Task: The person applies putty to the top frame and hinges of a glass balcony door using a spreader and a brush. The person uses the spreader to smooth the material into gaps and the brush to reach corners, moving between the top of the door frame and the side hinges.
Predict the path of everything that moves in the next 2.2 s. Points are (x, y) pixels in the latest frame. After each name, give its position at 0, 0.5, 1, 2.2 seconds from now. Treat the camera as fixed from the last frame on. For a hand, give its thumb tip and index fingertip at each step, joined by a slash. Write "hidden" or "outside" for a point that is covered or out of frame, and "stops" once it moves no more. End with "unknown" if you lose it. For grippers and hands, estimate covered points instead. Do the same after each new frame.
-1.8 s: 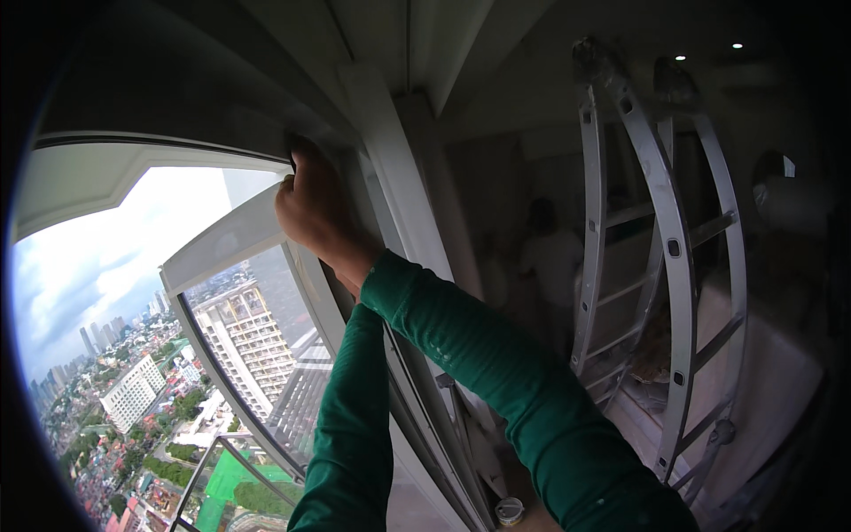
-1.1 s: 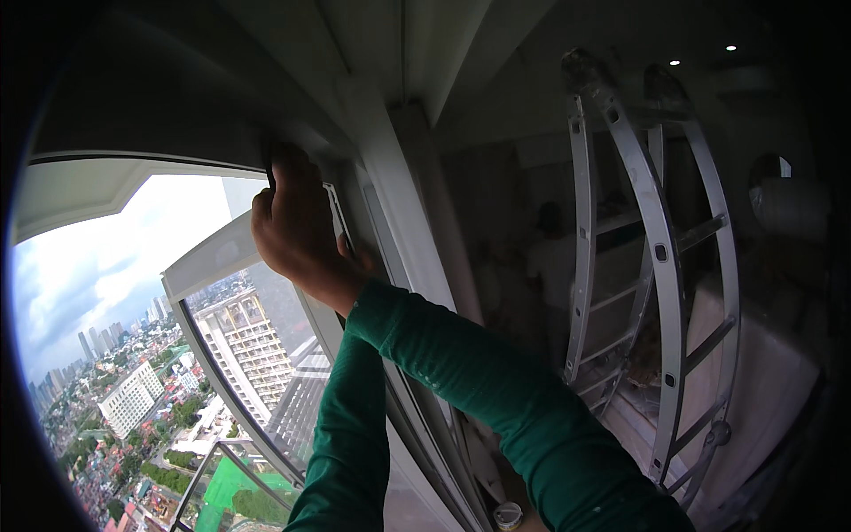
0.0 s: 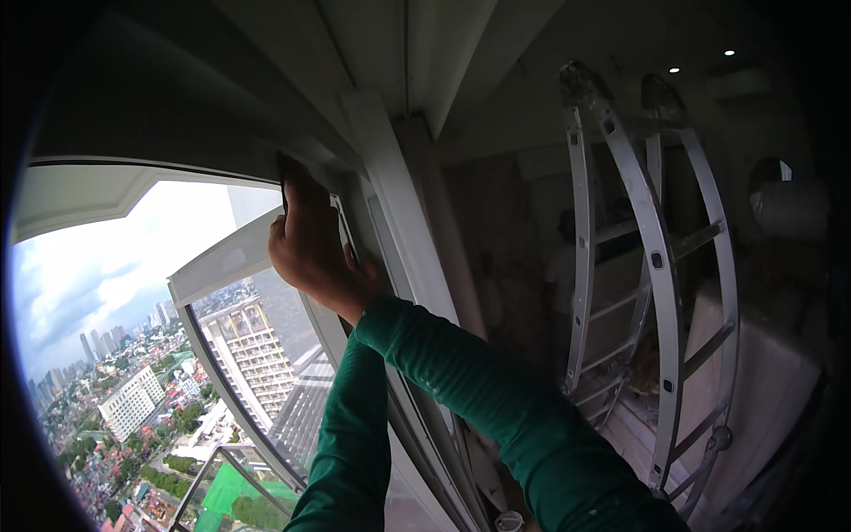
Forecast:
flat gray spreader sheet: (283, 177) (256, 180) (277, 164) (322, 180)
right hand: (279, 216)/(282, 156) (273, 217)/(269, 161) (279, 203)/(279, 161) (312, 211)/(318, 169)

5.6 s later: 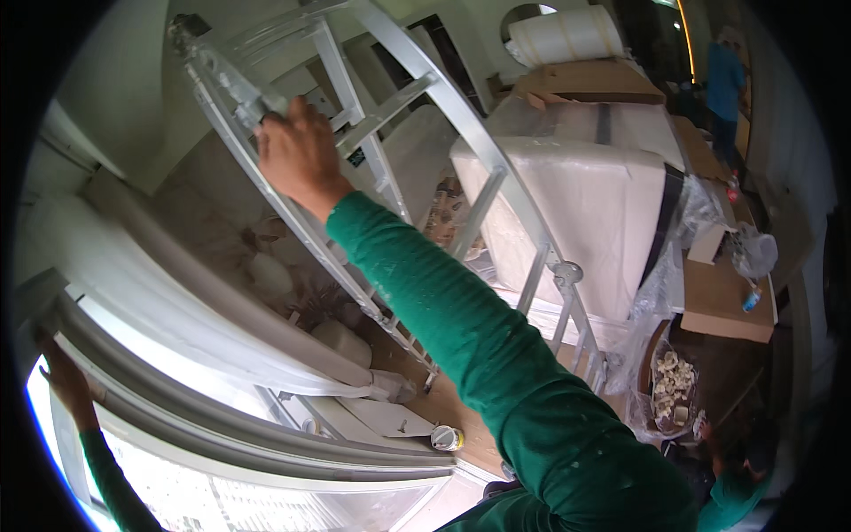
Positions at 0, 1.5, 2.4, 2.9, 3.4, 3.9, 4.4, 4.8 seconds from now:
flat gray spreader sheet: (262, 112) (269, 117) (306, 143) (356, 128) (334, 139) (340, 137) (324, 128) (199, 356)
left hand: (65, 362)/(46, 338) (101, 360)/(87, 365) (101, 370)/(88, 371) (77, 356)/(70, 365) (42, 338)/(47, 355) unknown
right hand: (264, 135)/(274, 136) (268, 126)/(285, 116) (307, 149)/(327, 142) (397, 138)/(370, 119) (338, 146)/(358, 120) (346, 143)/(362, 119) (320, 132)/(339, 115) (203, 358)/(195, 346)

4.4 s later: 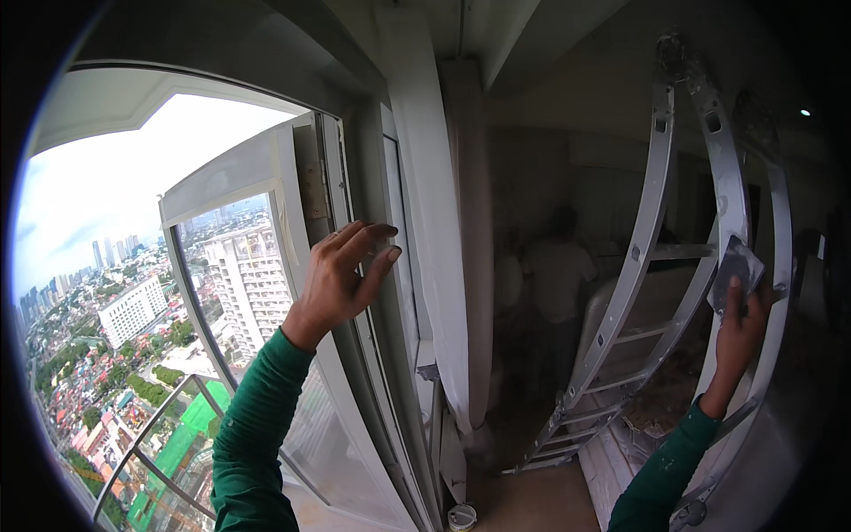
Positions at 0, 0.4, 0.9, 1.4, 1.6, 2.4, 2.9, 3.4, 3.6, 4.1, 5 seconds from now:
flat gray spreader sheet: (735, 277) (531, 346) (337, 173) (306, 110) (304, 109) (182, 67) (310, 102) (298, 119) (292, 125) (276, 139) (274, 137)
left hand: (389, 248)/(391, 233) (532, 408)/(527, 312) (333, 175)/(333, 168) (303, 108)/(297, 109) (298, 108)/(294, 104) (157, 81)/(166, 61) (306, 103)/(298, 91) (288, 139)/(273, 149) (283, 156)/(281, 155) (254, 152)/(245, 160) (250, 139)/(231, 161)
right hand: (737, 281)/(744, 276) (531, 351)/(525, 329) (626, 240)/(629, 233) (708, 214)/(719, 168) (718, 220)/(730, 167) (720, 221)/(729, 176) (716, 228)/(728, 180) (719, 222)/(728, 181) stops

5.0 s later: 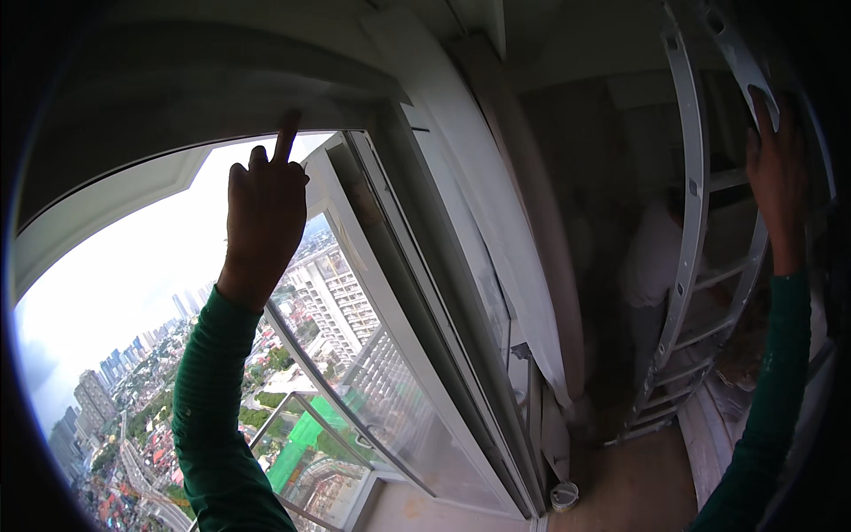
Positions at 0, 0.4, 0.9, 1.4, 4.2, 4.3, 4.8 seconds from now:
flat gray spreader sheet: (304, 165) (288, 162) (264, 157) (304, 216) (491, 243) (491, 243) (506, 254)
left hand: (284, 173)/(272, 197) (252, 170)/(243, 178) (257, 165)/(237, 185) (307, 249)/(283, 211) (484, 252)/(472, 251) (486, 255)/(475, 253) (498, 264)/(492, 267)
right hand: (765, 130)/(758, 87) (768, 130)/(759, 89) (768, 133)/(757, 89) (763, 133)/(761, 92) (751, 143)/(763, 147) (751, 152)/(764, 157) (764, 166)/(781, 193)

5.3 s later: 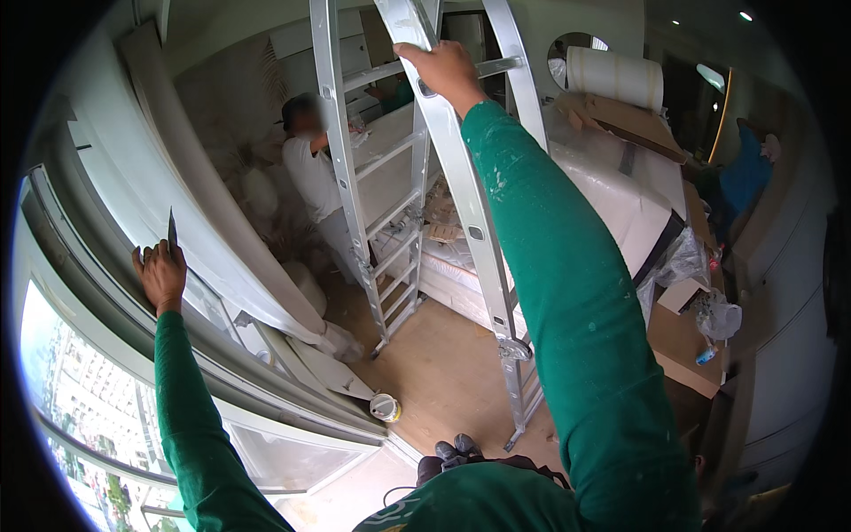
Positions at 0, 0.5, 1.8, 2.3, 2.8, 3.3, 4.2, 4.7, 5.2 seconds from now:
flat gray spreader sheet: (172, 233) (172, 233) (170, 233) (169, 232) (170, 233) (170, 230) (169, 234) (168, 236) (108, 200)
left hand: (170, 243)/(166, 251) (170, 243)/(165, 252) (169, 243)/(163, 250) (168, 244)/(164, 251) (167, 244)/(161, 250) (169, 242)/(166, 251) (169, 245)/(166, 252) (171, 256)/(165, 248) (109, 215)/(108, 227)
right hand: (398, 50)/(426, 64) (392, 50)/(421, 68) (392, 50)/(415, 61) (392, 52)/(416, 64) (396, 52)/(415, 69) (399, 50)/(426, 70) (410, 58)/(424, 61) (415, 61)/(428, 57) (422, 71)/(442, 53)

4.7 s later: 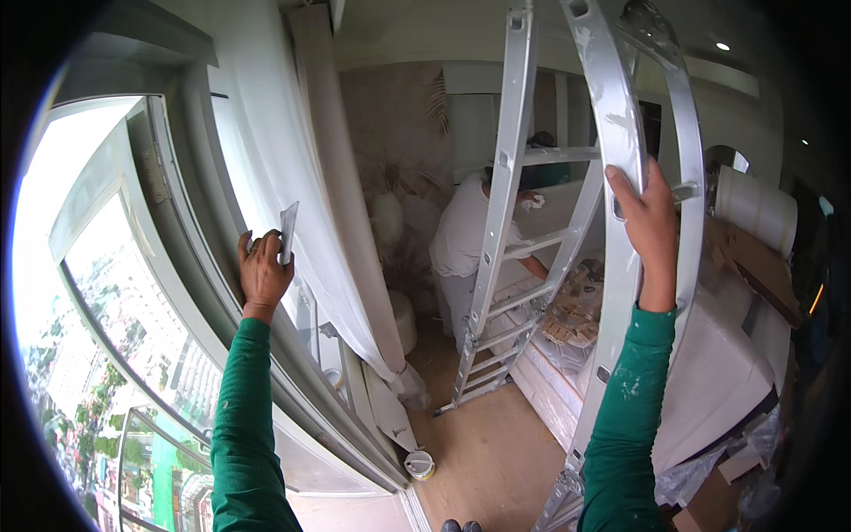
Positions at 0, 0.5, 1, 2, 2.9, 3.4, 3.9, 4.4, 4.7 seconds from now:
flat gray spreader sheet: (287, 231) (231, 173) (105, 55) (131, 45) hidden hidden (129, 37) (145, 48) hidden
left hand: (283, 252)/(280, 242) (227, 189)/(222, 200) (126, 42)/(112, 56) (146, 28)/(111, 58) unknown
right hand: (613, 167)/(623, 164) (615, 179)/(634, 162) (610, 179)/(628, 165) (605, 184)/(629, 166) (603, 187)/(627, 170) (603, 183)/(627, 167) (605, 183)/(631, 166) stops

